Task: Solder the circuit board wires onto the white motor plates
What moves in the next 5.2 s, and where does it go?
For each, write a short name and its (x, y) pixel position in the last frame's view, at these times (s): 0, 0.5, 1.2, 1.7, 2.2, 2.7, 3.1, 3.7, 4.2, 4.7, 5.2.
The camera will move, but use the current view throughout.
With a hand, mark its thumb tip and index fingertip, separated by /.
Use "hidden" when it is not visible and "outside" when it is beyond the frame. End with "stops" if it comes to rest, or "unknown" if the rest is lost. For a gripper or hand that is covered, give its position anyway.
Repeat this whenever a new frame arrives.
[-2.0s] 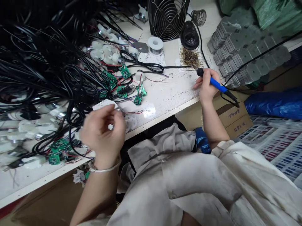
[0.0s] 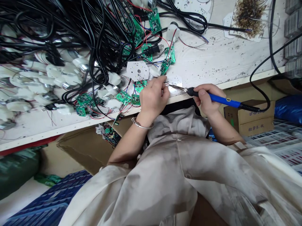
blue soldering iron: (209, 97) (189, 92) (189, 94) (190, 95) (212, 99) (210, 98) (211, 97) (219, 96) (250, 65) (242, 41) (233, 59)
small green circuit board with wires: (166, 65) (166, 65) (166, 65) (166, 65) (166, 65) (166, 65) (166, 65) (166, 65) (166, 65) (166, 65) (170, 70)
white motor plate: (176, 85) (173, 88) (175, 88) (174, 88) (175, 88) (175, 88) (175, 88) (175, 88) (150, 94) (150, 94) (135, 97)
left hand: (163, 88)/(165, 77) (147, 83)/(151, 79) (169, 81)/(170, 79) (165, 85)/(167, 87) (164, 87)/(166, 88) (165, 86)/(167, 88) (165, 87)/(166, 88) (163, 90)/(164, 87) (125, 98)/(129, 101) (135, 96)/(139, 88) (176, 75)/(171, 64)
right hand: (200, 90)/(192, 90) (184, 94)/(183, 83) (183, 94)/(178, 84) (183, 96)/(180, 86) (206, 89)/(196, 91) (202, 89)/(192, 91) (205, 86)/(195, 90) (219, 88)/(205, 86) (244, 59)/(250, 43) (238, 26)/(235, 19) (227, 54)/(224, 45)

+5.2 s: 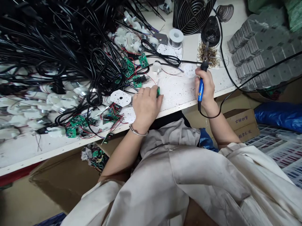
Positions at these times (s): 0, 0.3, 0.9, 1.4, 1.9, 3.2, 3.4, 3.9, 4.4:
blue soldering iron: (202, 82) (204, 86) (201, 76) (199, 89) (192, 90) (200, 113) (195, 112) stops
white motor plate: (190, 71) (190, 71) (190, 71) (184, 95) (181, 98) (166, 102) stops
left hand: (162, 95)/(158, 87) (158, 100)/(160, 98) (158, 101)/(160, 102) (160, 100)/(159, 102) (159, 101)/(159, 103) (158, 105)/(159, 107) stops
right hand: (197, 79)/(194, 73) (196, 81)/(194, 74) (195, 75)/(194, 70) (193, 91)/(189, 86) (186, 99)/(182, 92) (197, 108)/(185, 106) (190, 105)/(181, 107) (188, 104)/(179, 106) (191, 102)/(181, 105)

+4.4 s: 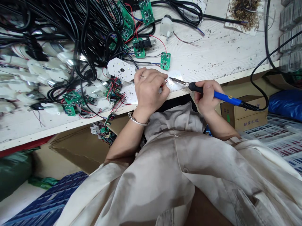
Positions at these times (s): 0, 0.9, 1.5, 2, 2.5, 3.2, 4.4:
blue soldering iron: (212, 94) (264, 43) (255, 65) (263, 39) (264, 41) (216, 85) (229, 82)
right hand: (209, 82)/(195, 85) (275, 16)/(251, 24) (267, 43)/(243, 49) (274, 9)/(251, 20) (279, 13)/(255, 24) (208, 74)/(195, 82) (232, 70)/(215, 66)

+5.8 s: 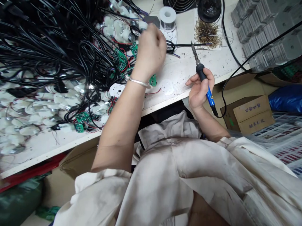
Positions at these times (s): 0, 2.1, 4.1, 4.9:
blue soldering iron: (205, 84) (201, 95) hidden (201, 92)
left hand: (162, 42)/(164, 44) (160, 90)/(161, 92) (160, 92)/(163, 96) (155, 93)/(157, 93)
right hand: (206, 80)/(201, 67) (195, 85)/(185, 90) unknown

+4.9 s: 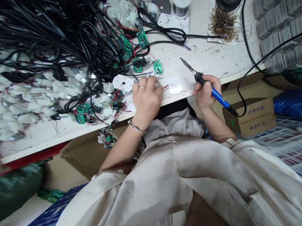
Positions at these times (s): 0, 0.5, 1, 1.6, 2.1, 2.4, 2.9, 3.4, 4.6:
blue soldering iron: (211, 90) (220, 68) (194, 44) (203, 46) (220, 47) (228, 61) (196, 78) (197, 77) (219, 83)
white motor with thin wires: (153, 77) (87, 68) (102, 77) (117, 87) stops
white motor plate: (175, 85) (141, 101) (145, 99) (145, 99) (145, 99) (145, 99) hidden hidden hidden
white motor plate: hidden hidden hidden hidden hidden (193, 65) (183, 80) (188, 78) (171, 89)
left hand: (161, 88)/(163, 88) (84, 83)/(83, 81) unknown
right hand: (208, 83)/(201, 78) (210, 65)/(210, 51) (186, 44)/(183, 38) (196, 39)/(195, 31) (214, 43)/(211, 27) (221, 58)/(222, 49) (190, 79)/(185, 74) (188, 81)/(187, 69) (218, 73)/(212, 61)

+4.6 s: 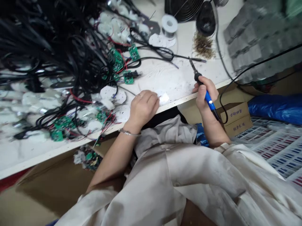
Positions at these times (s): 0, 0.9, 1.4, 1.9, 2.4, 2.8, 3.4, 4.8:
blue soldering iron: (205, 92) (202, 96) (200, 98) (192, 100) (193, 99) (179, 97) (173, 96) (195, 104)
white motor plate: (164, 99) (164, 99) (164, 99) (164, 99) (164, 99) (162, 98) (162, 92) (162, 98)
left hand: (157, 99)/(158, 100) (155, 100)/(156, 103) (153, 101)/(155, 103) (152, 102)/(153, 105) (152, 102)/(154, 105) (155, 101)/(153, 103) (150, 92)/(149, 90) (152, 98)/(155, 99)

